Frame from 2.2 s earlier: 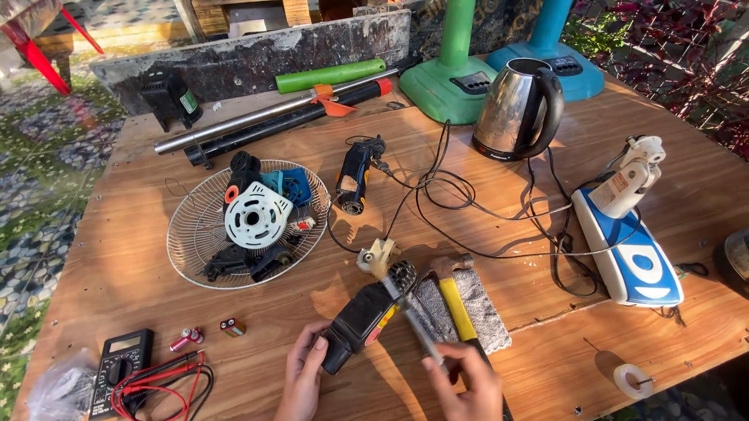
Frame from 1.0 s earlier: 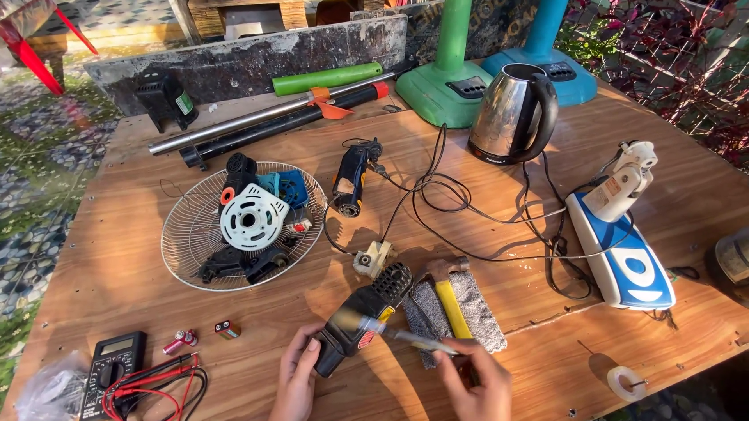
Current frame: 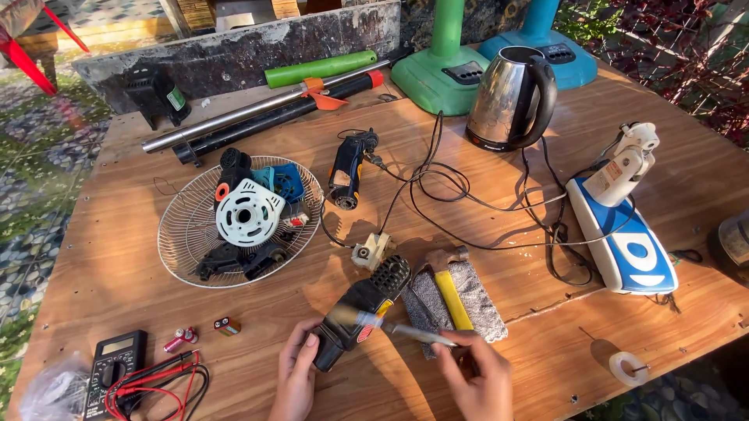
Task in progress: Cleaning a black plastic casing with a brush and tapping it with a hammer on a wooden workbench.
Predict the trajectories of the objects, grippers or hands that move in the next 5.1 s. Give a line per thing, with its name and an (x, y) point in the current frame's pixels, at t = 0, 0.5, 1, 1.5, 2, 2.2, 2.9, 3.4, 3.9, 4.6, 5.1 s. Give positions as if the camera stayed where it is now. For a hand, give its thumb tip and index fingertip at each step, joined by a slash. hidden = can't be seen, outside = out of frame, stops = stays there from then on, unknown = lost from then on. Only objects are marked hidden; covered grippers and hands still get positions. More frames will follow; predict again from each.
paintbrush with black handle: (398, 329) (415, 304) (407, 313) (466, 313) (443, 345) (542, 391) (556, 401) (471, 359) (430, 321) (424, 329) (403, 313)
right hand: (432, 350)/(436, 339) (428, 355)/(436, 347) (437, 347)/(445, 341) (459, 359)/(452, 348) (462, 370)/(450, 376) (475, 376)/(453, 385) (477, 377)/(452, 385) (440, 368)/(432, 377) (429, 369)/(432, 372) (411, 355)/(414, 347) (406, 356)/(413, 353)

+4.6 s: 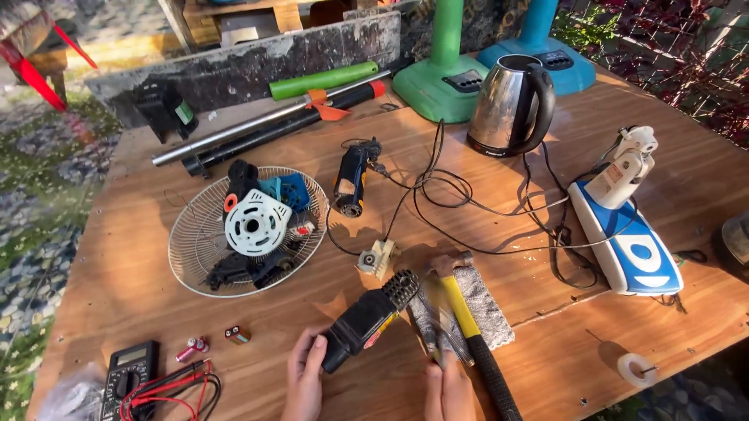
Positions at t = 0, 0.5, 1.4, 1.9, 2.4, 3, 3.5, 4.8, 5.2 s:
paintbrush with black handle: (431, 327) (410, 312) (425, 312) (415, 324) (425, 317) (420, 335) (404, 337) (399, 333) (393, 358)
left hand: (318, 331)/(333, 325) (315, 329)/(331, 324) (319, 329)/(330, 317) (325, 329)/(335, 317) (325, 330)/(336, 320) (333, 334)/(338, 320) (342, 341)/(326, 314) (341, 348)/(325, 323) (324, 337)/(318, 322)
right hand: (419, 353)/(421, 346) (414, 354)/(421, 352) (448, 341)/(443, 326) (445, 342)/(446, 332) (457, 339)/(457, 330) (460, 341)/(458, 334) (446, 347)/(444, 338) (433, 361)/(430, 347) (441, 356)/(436, 343)

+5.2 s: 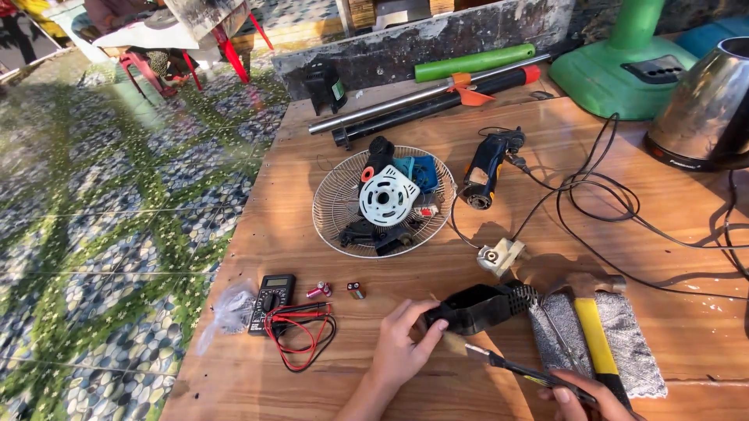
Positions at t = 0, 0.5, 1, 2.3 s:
black plastic casing: (477, 308) (471, 310) (472, 315) (349, 218)
paintbrush with black handle: (507, 365) (563, 342) (568, 344) (563, 349)
left hand: (444, 321)/(439, 305) (440, 319)/(435, 299) (441, 320)/(435, 302) (365, 253)/(369, 238)
right hand: (567, 383)/(562, 366) (600, 367)/(598, 349) (605, 370)/(599, 356) (607, 374)/(599, 359)

